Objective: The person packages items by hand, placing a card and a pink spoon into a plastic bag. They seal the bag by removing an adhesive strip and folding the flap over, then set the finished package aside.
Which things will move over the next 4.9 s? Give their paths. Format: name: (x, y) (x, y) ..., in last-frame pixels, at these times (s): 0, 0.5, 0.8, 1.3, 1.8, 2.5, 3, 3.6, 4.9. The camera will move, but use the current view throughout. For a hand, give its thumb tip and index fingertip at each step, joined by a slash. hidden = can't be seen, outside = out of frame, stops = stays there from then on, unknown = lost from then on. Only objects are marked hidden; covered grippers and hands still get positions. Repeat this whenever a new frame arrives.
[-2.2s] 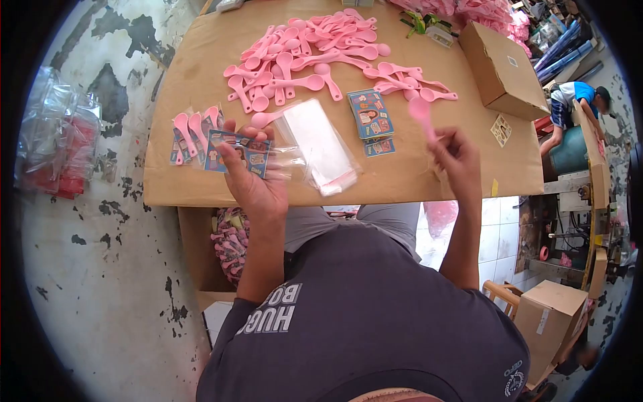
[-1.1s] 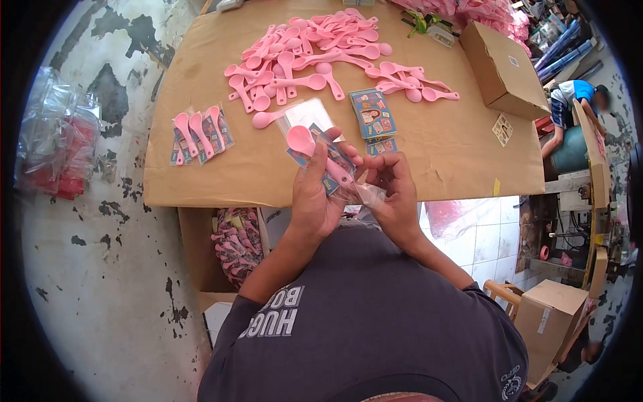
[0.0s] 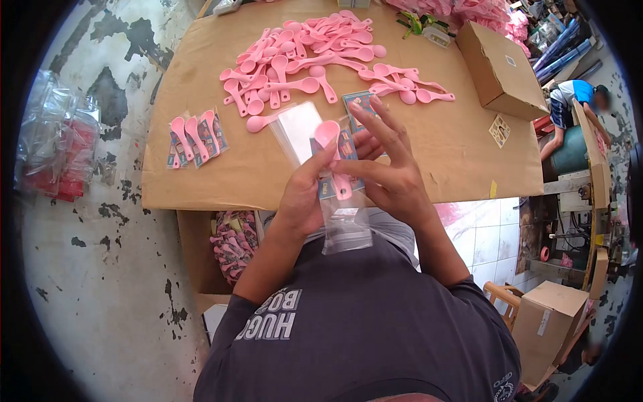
pink plastic spoon: (335, 156) (359, 146) (361, 150) (361, 156) (371, 176) (377, 180) (378, 184) (365, 172) (369, 162)
blue printed card: (337, 161) (348, 176) (352, 178) (358, 185) (360, 200) (366, 203) (365, 202) (358, 193) (365, 184)
clear plastic bag: (341, 186) (349, 165) (353, 166) (358, 171) (365, 188) (370, 187) (369, 188) (360, 184) (366, 179)
left hand: (328, 135)/(367, 130) (348, 157)/(352, 126) (358, 155)/(358, 136) (365, 162)/(364, 137) (371, 184)/(360, 135) (375, 187)/(365, 140) (375, 190)/(367, 136) (370, 177)/(369, 154) (369, 165)/(368, 153)
right hand: (359, 169)/(340, 161) (355, 169)/(358, 149) (371, 162)/(369, 157) (387, 156)/(389, 152) (378, 146)/(380, 133) (397, 149)/(399, 134) (385, 147)/(386, 139) (490, 132)/(492, 126) (385, 163)/(383, 156)

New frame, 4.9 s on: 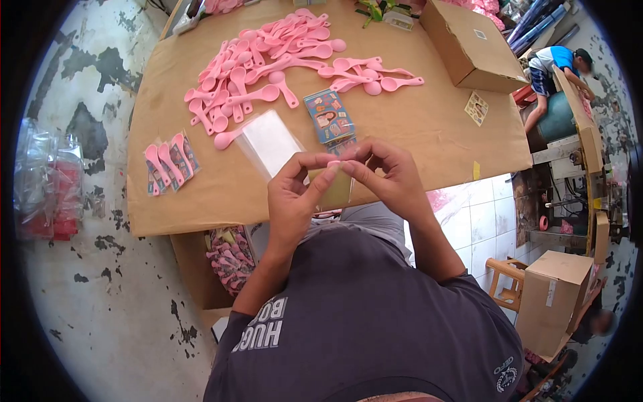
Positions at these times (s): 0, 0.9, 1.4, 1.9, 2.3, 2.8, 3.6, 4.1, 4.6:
pink plastic spoon: (335, 164) (330, 165) (336, 170) (294, 161) (181, 160) stops
blue printed card: (332, 188) (333, 195) (341, 199) (301, 171) (184, 166) stops
clear plastic bag: (334, 182) (334, 189) (341, 196) (301, 173) (183, 164) stops
blue printed card: hidden hidden (325, 115) (325, 115) (325, 115) (326, 116) (351, 119) (337, 145) (292, 169)
clear plastic bag: hidden hidden hidden hidden (277, 158) (277, 158) (252, 155) (256, 152) (262, 161)
left hand: (331, 168)/(330, 156) (307, 175)/(311, 166) (312, 183)/(317, 175) (287, 185)/(281, 158) (177, 177)/(175, 163) (268, 158)/(251, 166) (253, 163)/(245, 165) (252, 164)/(245, 158) (251, 166)/(255, 162)
right hand: (347, 164)/(345, 156) (349, 161)/(340, 158) (354, 171)/(347, 170) (327, 174)/(329, 140) (359, 148)/(362, 135) (329, 115)/(349, 115) (362, 118)/(360, 121) (350, 142)/(348, 145) (304, 162)/(305, 167)

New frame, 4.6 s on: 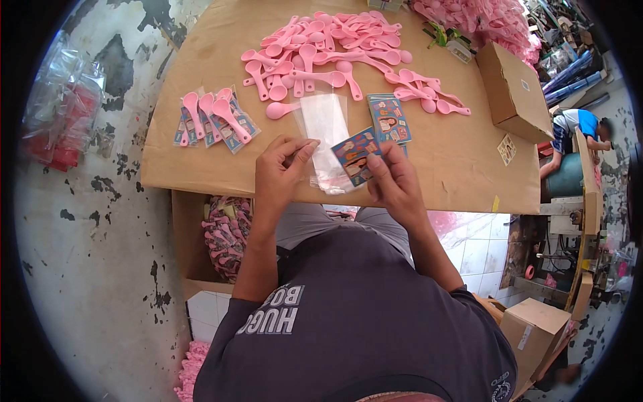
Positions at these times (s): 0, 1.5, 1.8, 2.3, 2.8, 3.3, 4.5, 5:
pink plastic spoon: (452, 109) (452, 109) (452, 109) (452, 109) (452, 109) (452, 109) (444, 127) (389, 174)
blue printed card: (360, 157) (373, 155) (357, 170) (364, 150) (365, 166) (345, 167) (288, 146) (313, 135)
clear plastic bag: (323, 141) (336, 148) (337, 153) (368, 157) (367, 169) (355, 177) (303, 157) (333, 147)
left hand: (309, 142)/(311, 140) (346, 144)/(345, 122) (351, 149)/(351, 127) (378, 161)/(379, 143) (367, 159)/(347, 114) (347, 153)/(341, 112) (257, 123)/(275, 109) (282, 114)/(300, 93)
right hand: (373, 154)/(368, 159) (385, 157)/(380, 153) (367, 169)/(364, 162) (386, 161)/(386, 156) (379, 166)/(379, 162) (358, 177)/(364, 168) (452, 138)/(455, 132) (409, 182)/(405, 175)

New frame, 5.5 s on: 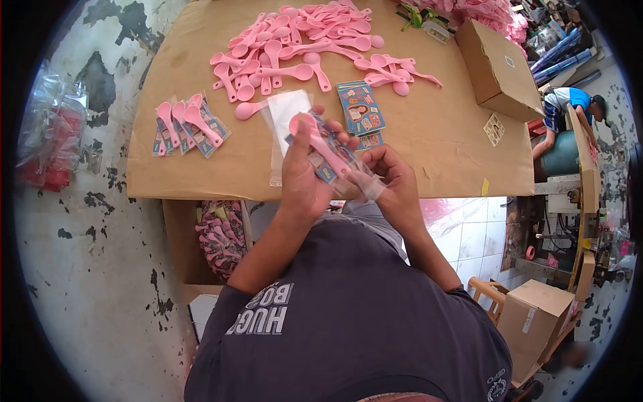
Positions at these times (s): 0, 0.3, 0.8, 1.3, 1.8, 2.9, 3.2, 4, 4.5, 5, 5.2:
pink plastic spoon: (320, 145) (311, 142) (307, 142) (338, 157) (347, 159) hidden hidden hidden (351, 162) (346, 154) (353, 154)
blue printed card: (323, 149) (316, 152) (307, 152) (338, 170) (345, 184) (358, 190) (356, 203) (356, 201) (343, 186) (344, 174) (350, 176)
clear plastic bag: (337, 159) (328, 163) (306, 158) (347, 190) (343, 172) (360, 178) (364, 188) (361, 186) (347, 180) (345, 172) (351, 174)
left hand: (293, 118)/(318, 104) (306, 124)/(322, 110) (302, 128)/(314, 115) (320, 135)/(351, 126) (344, 163)/(352, 137) (367, 185)/(357, 136) (363, 192)/(359, 145) (366, 192)/(363, 144) (347, 165)/(346, 154) (332, 160)/(336, 148) (335, 158)/(340, 144)
right hand: (354, 172)/(358, 160) (344, 175)/(354, 159) (344, 195)/(344, 177) (354, 186)/(339, 168) (348, 175)/(373, 115) (370, 147)/(370, 134) (391, 136)/(397, 125) (383, 149)/(384, 139) (450, 153)/(448, 152) (372, 156)/(369, 151) (377, 156)/(375, 149)

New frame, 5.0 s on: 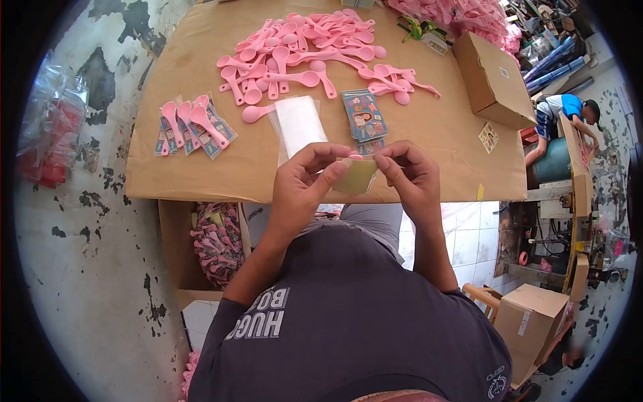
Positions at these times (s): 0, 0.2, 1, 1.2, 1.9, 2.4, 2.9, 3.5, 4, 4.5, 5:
pink plastic spoon: (356, 157) (361, 157) (373, 194) (364, 162) (213, 111) stops
blue printed card: (354, 176) (358, 178) (371, 193) (363, 180) (216, 116) stops
clear plastic bag: (356, 174) (360, 176) (371, 191) (364, 179) (214, 114) stops
blue printed card: hidden hidden hidden hidden (364, 113) (364, 113) (364, 113) (394, 110) (363, 168) (384, 151) (377, 165)
clear plastic bag: hidden hidden hidden (313, 138) (313, 138) (303, 143) (307, 162) (297, 140) (295, 140) (297, 143) (332, 152)
left hand: (343, 162)/(346, 152) (346, 160)/(349, 148) (349, 173)/(354, 166) (353, 173)/(350, 143) (207, 143)/(214, 115) (233, 139)/(227, 124) (300, 151)/(310, 144) (311, 149)/(316, 140) (304, 140)/(300, 129) (312, 142)/(308, 133) (338, 149)/(338, 136)
right hand: (380, 159)/(377, 155) (385, 159)/(382, 154) (401, 168)/(397, 169) (382, 165)/(386, 146) (353, 173)/(355, 160) (313, 167)/(313, 159) (350, 162)/(358, 146) (396, 115)/(400, 118) (373, 170)/(367, 164) (390, 156)/(384, 151) (385, 169)/(377, 166)

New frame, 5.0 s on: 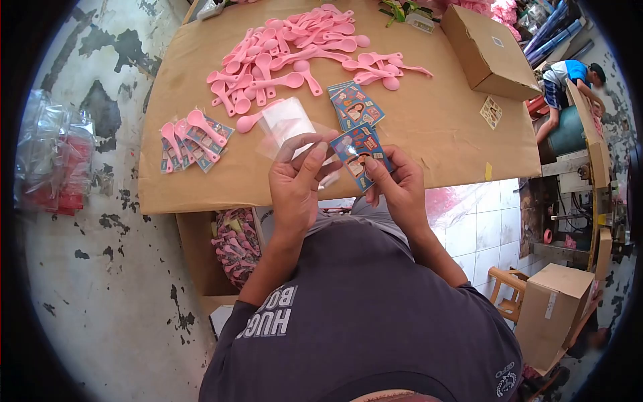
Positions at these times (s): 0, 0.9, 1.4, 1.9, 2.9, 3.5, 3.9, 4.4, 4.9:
pink plastic spoon: (415, 68) (415, 68) (415, 68) (415, 68) (415, 68) (411, 72) (380, 117) (305, 152) (292, 137)
blue printed card: (363, 157) (347, 169) (351, 166) (326, 154) (304, 151) (250, 164) (223, 150) (268, 137) (295, 141)
clear plastic bag: (304, 151) (304, 155) (337, 154) (323, 160) (305, 161) (256, 174) (233, 154) (280, 147) (293, 151)
left hand: (318, 146)/(318, 133) (305, 143)/(316, 131) (334, 152)/(341, 140) (338, 156)/(343, 133) (304, 131)/(312, 113) (229, 145)/(245, 128) (195, 140)/(211, 119) (246, 123)/(267, 102) (278, 120)/(300, 108)
right hand: (370, 159)/(364, 157) (355, 169)/(349, 169) (366, 166)/(363, 163) (349, 154)/(351, 146) (336, 174)/(340, 160) (421, 74)/(422, 70) (395, 132)/(394, 120) (338, 165)/(329, 144) (327, 159)/(335, 136)

